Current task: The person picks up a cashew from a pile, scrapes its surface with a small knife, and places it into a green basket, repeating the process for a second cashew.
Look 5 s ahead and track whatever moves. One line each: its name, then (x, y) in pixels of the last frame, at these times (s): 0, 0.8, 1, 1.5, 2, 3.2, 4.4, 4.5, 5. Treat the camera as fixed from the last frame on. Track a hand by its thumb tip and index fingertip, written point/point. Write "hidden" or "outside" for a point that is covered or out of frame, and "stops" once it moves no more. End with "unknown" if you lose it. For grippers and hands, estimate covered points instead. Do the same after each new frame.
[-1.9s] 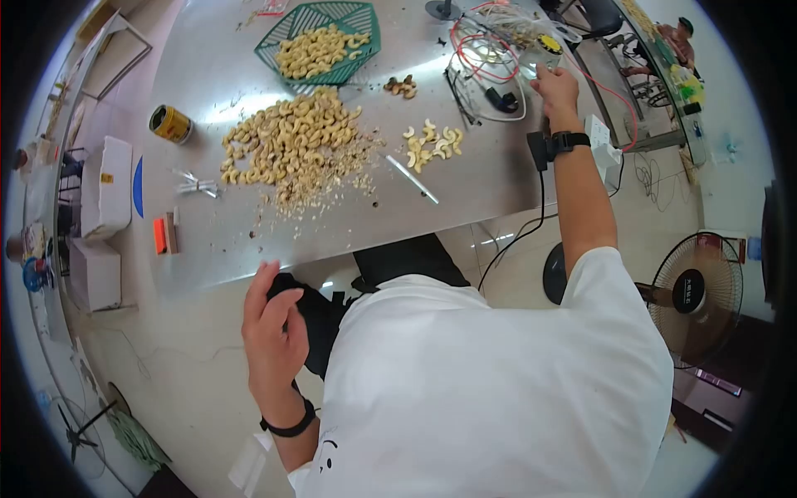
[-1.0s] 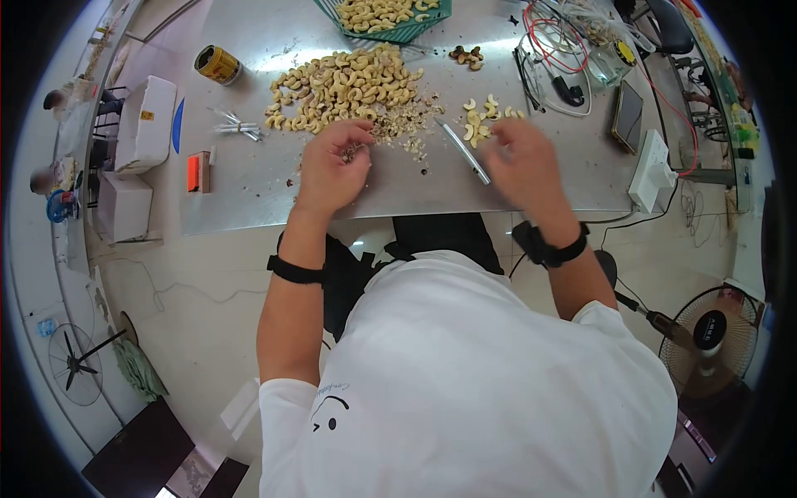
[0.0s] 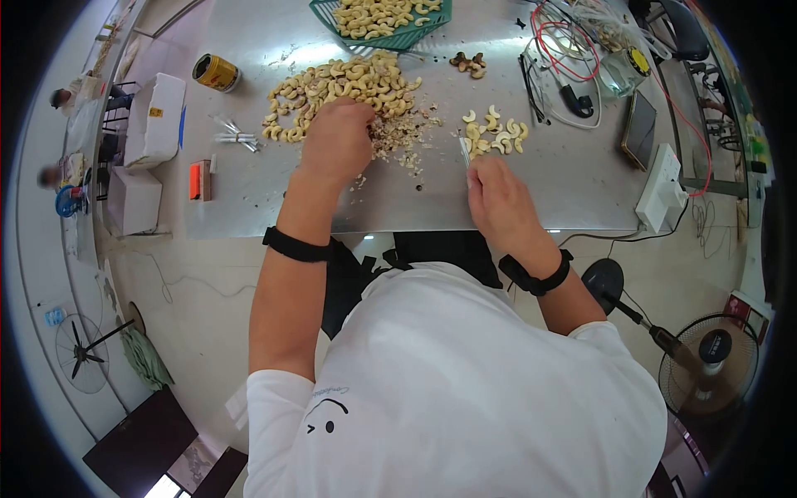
small silver craft knife: (466, 152) (454, 150) (434, 169) (390, 185) (379, 197) (378, 201) (375, 209) (379, 200) (375, 198)
cashew nut: hidden hidden (353, 141) (355, 185) (347, 193) (348, 199) (344, 207) (347, 211) (340, 215)
left hand: (358, 124)/(368, 119) (351, 123)/(352, 113) (350, 145)/(354, 128) (364, 198)/(355, 173) (357, 198)/(341, 190) (357, 202)/(342, 193) (351, 209)/(337, 205) (354, 215)/(341, 210) (340, 219)/(331, 207)
right hand: (473, 182)/(475, 171) (465, 178)/(467, 160) (445, 178)/(439, 144) (408, 194)/(400, 181) (393, 205)/(389, 195) (393, 208)/(388, 199) (390, 215)/(384, 204) (394, 208)/(389, 197) (388, 206)/(385, 197)

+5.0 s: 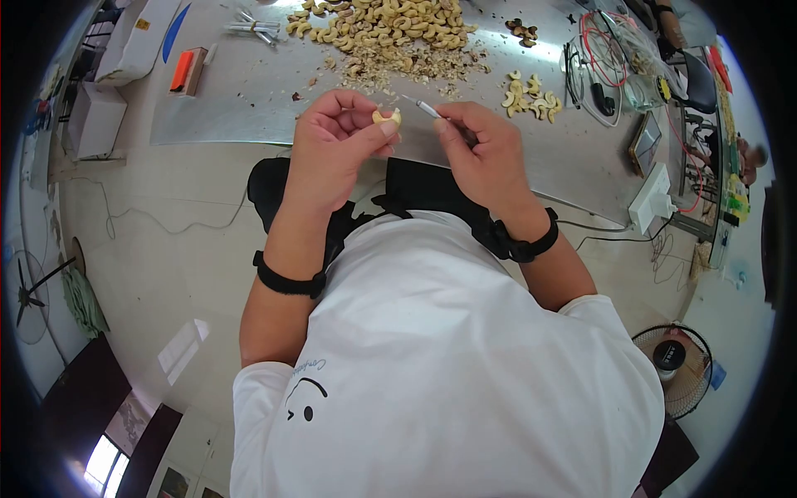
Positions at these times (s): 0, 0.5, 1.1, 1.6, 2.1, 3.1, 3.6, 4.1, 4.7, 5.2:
small silver craft knife: (431, 112) (434, 117) (436, 119) (430, 119) (430, 121) (423, 132) (426, 127) (422, 132) (430, 124) (433, 125)
cashew nut: (386, 118) (393, 119) (405, 121) (397, 119) (386, 122) (390, 122) (397, 125) stops
left hand: (386, 123)/(376, 107) (387, 126)/(381, 108) (393, 131)/(386, 119) (397, 130)/(387, 109) (389, 131)/(377, 114) (386, 136)/(376, 127) (390, 138)/(379, 130) (385, 135)/(376, 127) (388, 134)/(375, 132) (394, 139)/(379, 127)
right hand: (441, 126)/(438, 115) (447, 129)/(443, 118) (448, 132)/(445, 120) (441, 132)/(438, 121) (441, 131)/(438, 123) (436, 143)/(432, 132) (440, 137)/(438, 127) (436, 143)/(434, 133) (443, 135)/(440, 126) (445, 137)/(442, 125)

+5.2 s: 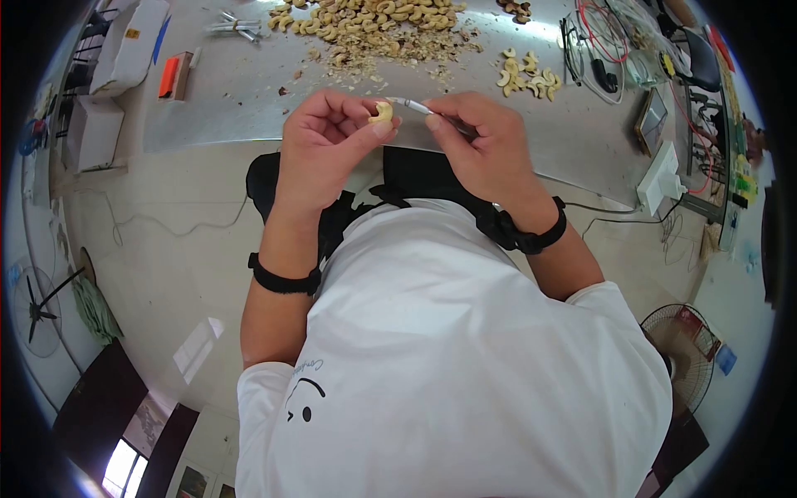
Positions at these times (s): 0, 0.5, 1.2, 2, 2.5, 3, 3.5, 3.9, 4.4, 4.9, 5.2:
small silver craft knife: (421, 108) (409, 123) (404, 121) (421, 97) (407, 116) (407, 114) (402, 112) (398, 101) (393, 111) (397, 111) (407, 100)
cashew nut: (384, 112) (376, 110) (371, 110) (377, 112) (370, 113) (372, 107) (371, 102) stops
left hand: (380, 126)/(363, 115) (387, 130)/(365, 95) (375, 129)/(352, 96) (375, 127)/(354, 94) (384, 130)/(366, 100) (374, 116)/(358, 97) (372, 116)/(354, 102) (368, 108)/(345, 104) stops
right hand: (434, 120)/(430, 109) (426, 133)/(420, 125) (420, 132)/(414, 119) (430, 110)/(428, 95) (418, 127)/(411, 118) (420, 126)/(415, 116) (415, 123)/(411, 112) (409, 112)/(409, 104) (407, 122)/(406, 113) (410, 123)/(410, 114) (418, 113)/(419, 104)

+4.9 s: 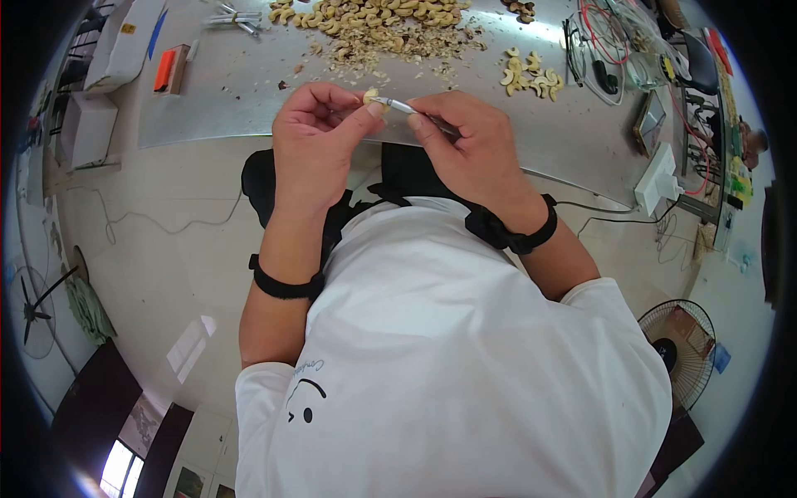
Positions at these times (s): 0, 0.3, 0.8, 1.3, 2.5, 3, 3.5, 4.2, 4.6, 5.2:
small silver craft knife: (403, 107) (414, 96) (418, 94) (414, 95) (403, 111) (404, 108) (413, 108) (422, 109) stops
cashew nut: (371, 97) (373, 99) (372, 99) (374, 104) (350, 99) (359, 99) (372, 95) (383, 94) (385, 97) (388, 98)
left hand: (374, 105)/(357, 99) (371, 106)/(355, 99) (376, 110)/(354, 101) (377, 112)/(354, 104) (349, 108)/(339, 92) (358, 107)/(350, 91) (373, 104)/(358, 90) (387, 103)/(366, 88) (388, 107)/(368, 91) (392, 109)/(371, 93)
right hand: (416, 120)/(417, 110) (425, 109)/(425, 100) (430, 108)/(429, 97) (427, 109)/(426, 101) (421, 126)/(413, 113) (421, 121)/(414, 113) (430, 122)/(427, 117) (436, 123)/(432, 115) (437, 121)/(433, 113) (438, 125)/(435, 119)

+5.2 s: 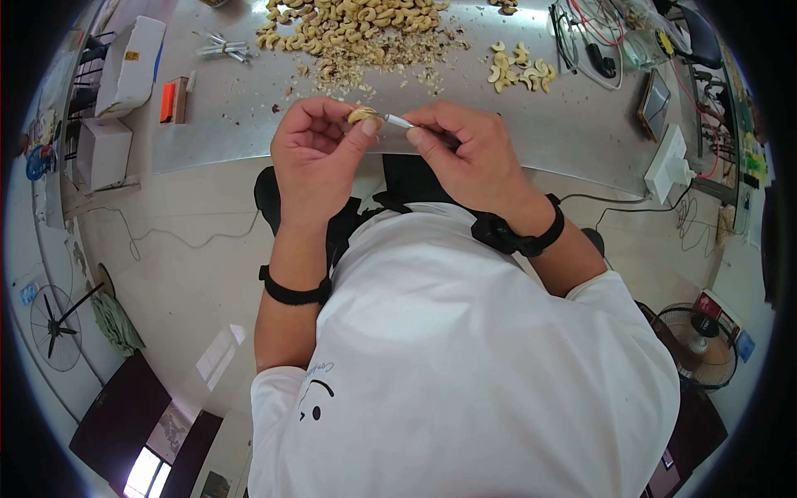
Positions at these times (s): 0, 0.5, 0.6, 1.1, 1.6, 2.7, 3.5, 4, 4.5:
left hand: (369, 124)/(347, 112) (372, 127)/(352, 112) (370, 127)/(351, 115) (369, 125)/(347, 113) (364, 128)/(343, 117) (367, 129)/(348, 117) (369, 133)/(348, 123) (368, 134)/(351, 122) (369, 141)/(358, 126)

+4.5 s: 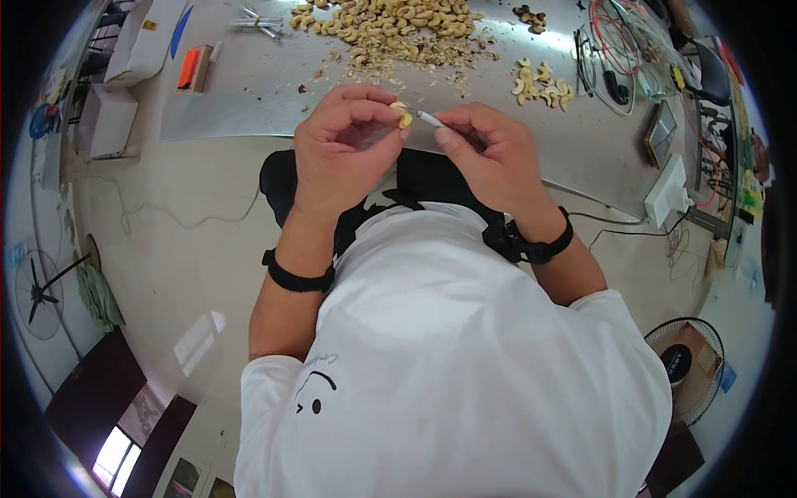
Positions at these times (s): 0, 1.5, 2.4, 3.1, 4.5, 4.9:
small silver craft knife: (432, 121) (413, 111) stops
cashew nut: (403, 116) (383, 93) (381, 99) (382, 96) (380, 105) (381, 107)
left hand: (403, 131)/(396, 114) (386, 111)/(371, 99) (390, 112)/(375, 108) (380, 111)/(366, 105) (385, 116)/(364, 103) (386, 118)/(365, 105)
right hand: (442, 132)/(435, 123) (425, 122)/(420, 112) (429, 119)/(426, 107) (423, 123)/(419, 109) stops

